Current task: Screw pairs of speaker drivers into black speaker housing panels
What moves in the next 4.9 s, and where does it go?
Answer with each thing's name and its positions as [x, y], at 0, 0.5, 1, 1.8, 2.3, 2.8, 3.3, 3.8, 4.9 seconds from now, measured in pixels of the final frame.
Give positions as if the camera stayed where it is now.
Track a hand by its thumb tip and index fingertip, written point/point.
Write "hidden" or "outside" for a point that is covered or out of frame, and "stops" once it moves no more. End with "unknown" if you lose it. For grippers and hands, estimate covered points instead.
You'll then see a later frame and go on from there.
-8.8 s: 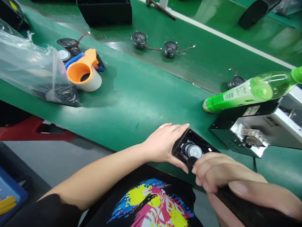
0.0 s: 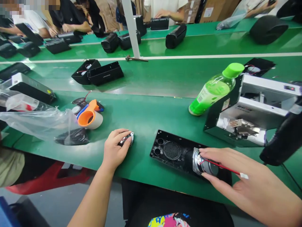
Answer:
black speaker housing panel: [189, 158] [189, 158] [189, 158] [185, 156] [186, 157] [186, 158] [193, 152] [193, 152] [196, 154]
round speaker driver with red wire: [206, 163] [195, 158] [197, 154] [201, 155] [200, 154] [200, 151] [206, 148] [206, 148] [205, 151]
round speaker driver with red wire: [126, 139] [127, 138] [127, 138] [178, 152] [176, 150] [176, 150] [179, 147] [179, 147] [180, 150]
left hand: [130, 136]/[132, 133] [127, 136]/[130, 133] [128, 142]/[125, 130] [169, 153]/[180, 150] [168, 155]/[178, 147] [170, 154]/[179, 148] [169, 151]/[168, 119] [162, 153]/[174, 142] [172, 153]/[182, 148]
right hand: [209, 172]/[203, 156] [198, 168]/[193, 153] [201, 167]/[195, 154] [200, 165]/[200, 167] [209, 169]/[193, 161] [210, 169]/[194, 157] [217, 183]/[222, 150] [232, 170]/[222, 156] [208, 162]/[200, 149]

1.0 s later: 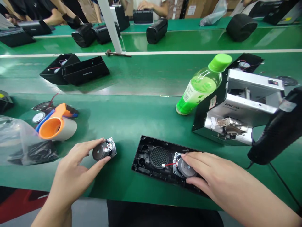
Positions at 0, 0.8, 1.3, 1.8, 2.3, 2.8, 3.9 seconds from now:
black speaker housing panel: [172, 163] [173, 165] [174, 166] [174, 167] [180, 164] [180, 164] [184, 163]
round speaker driver with red wire: [185, 166] [189, 166] [189, 164] [189, 160] [194, 159] stops
round speaker driver with red wire: [104, 150] [164, 161] [163, 158] [163, 158] [165, 156] [165, 156] [167, 159]
left hand: [106, 155]/[102, 140] [155, 164]/[167, 159] [155, 165]/[166, 154] [156, 164]/[166, 155] [153, 165]/[150, 125] [147, 165]/[160, 151] [158, 163]/[170, 154]
right hand: [191, 178]/[184, 161] [190, 174]/[190, 176] [199, 177]/[182, 169] [200, 177]/[183, 164] [208, 194]/[211, 156] [222, 176]/[212, 162] [197, 168]/[189, 153]

